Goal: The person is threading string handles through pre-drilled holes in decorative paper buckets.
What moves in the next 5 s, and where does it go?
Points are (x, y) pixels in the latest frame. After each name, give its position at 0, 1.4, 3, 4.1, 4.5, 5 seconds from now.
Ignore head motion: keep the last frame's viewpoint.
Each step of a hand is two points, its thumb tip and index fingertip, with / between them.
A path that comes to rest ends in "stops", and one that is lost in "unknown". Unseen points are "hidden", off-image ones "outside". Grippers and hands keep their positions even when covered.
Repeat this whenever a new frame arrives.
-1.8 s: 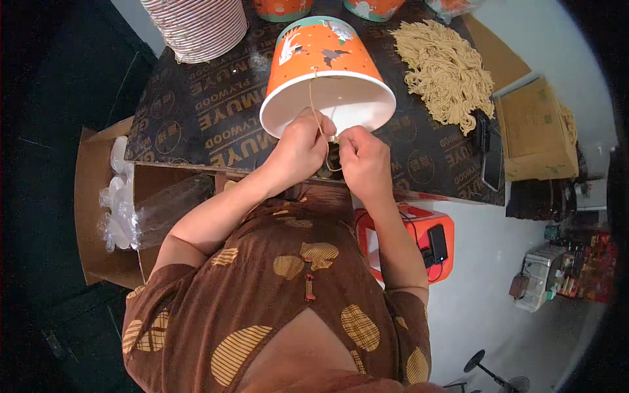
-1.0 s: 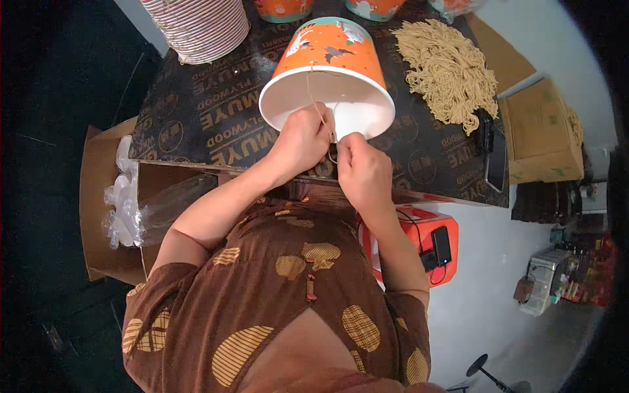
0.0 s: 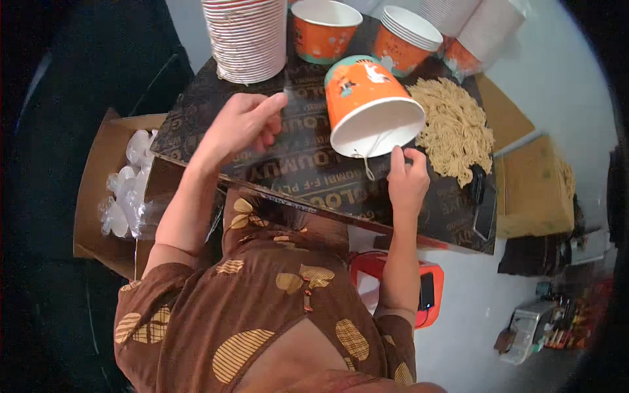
orange paper bucket: (371, 106) (294, 109) outside hidden hidden hidden
orange paper bucket: (324, 31) (324, 31) (324, 31) (324, 31) (325, 29) (339, 68)
left hand: (286, 97)/(277, 126) (264, 123)/(221, 83) unknown
right hand: (396, 151)/(404, 155) (297, 183)/(290, 186) (398, 177)/(386, 181) (394, 179)/(382, 184) (391, 183)/(382, 184) (434, 173)/(434, 170)

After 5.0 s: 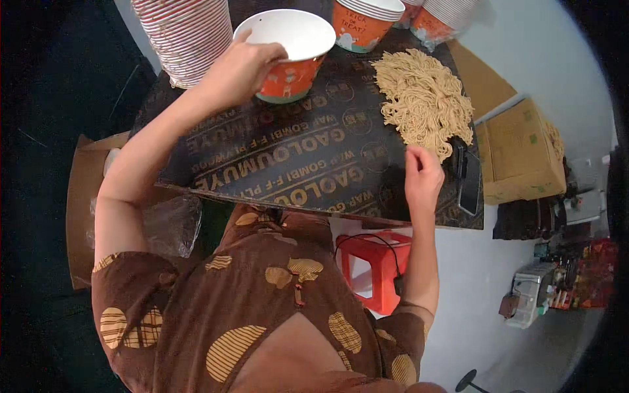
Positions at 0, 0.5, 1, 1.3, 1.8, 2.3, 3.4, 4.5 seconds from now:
orange paper bucket: (287, 55) (276, 67) stops
left hand: (270, 59)/(281, 55) (258, 98)/(259, 78) (258, 111)/(261, 98) (264, 128)/(268, 118) (283, 153)/(281, 148) (332, 157)/(328, 153) (365, 153)/(362, 156) (335, 131)/(329, 127)
right hand: (409, 152)/(409, 148) (410, 130)/(405, 123) (370, 149)/(372, 148) (352, 173)/(350, 160) (365, 159)/(363, 152) (370, 154)/(371, 153) (372, 152)/(363, 157) (360, 149)/(362, 147)

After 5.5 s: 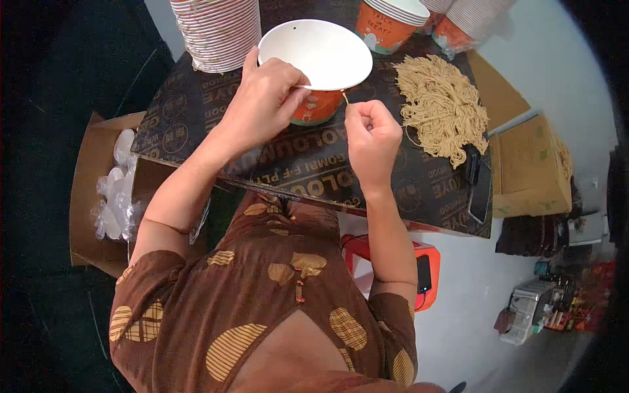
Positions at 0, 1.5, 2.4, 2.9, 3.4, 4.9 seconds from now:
orange paper bucket: (316, 71) (290, 95) (291, 85) (290, 88) (294, 89) (279, 93)
tan string handle: (378, 123) (388, 138) (379, 141) stops
left hand: (304, 87)/(301, 87) (308, 138)/(312, 125) (323, 127)/(317, 121) (310, 116)/(311, 111) (323, 125)/(319, 124) (303, 132)/(300, 136)
right hand: (349, 108)/(350, 115) (337, 127)/(341, 143) (332, 125)/(331, 123) (332, 128)/(331, 124) (333, 126)/(331, 119) (321, 126)/(329, 137)

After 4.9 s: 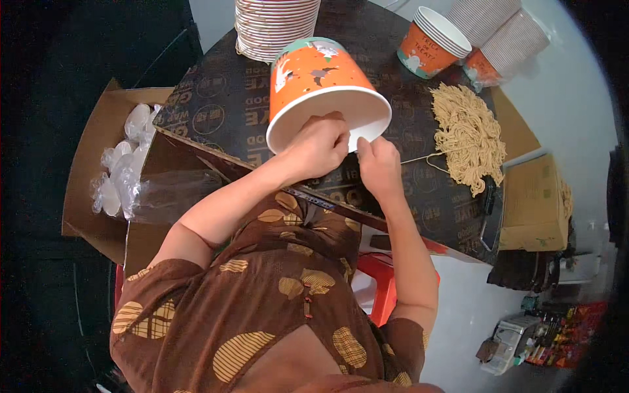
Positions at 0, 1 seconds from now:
left hand: (345, 139)/(340, 143) (339, 153)/(337, 152)
right hand: (361, 137)/(364, 149) (355, 152)/(356, 152)

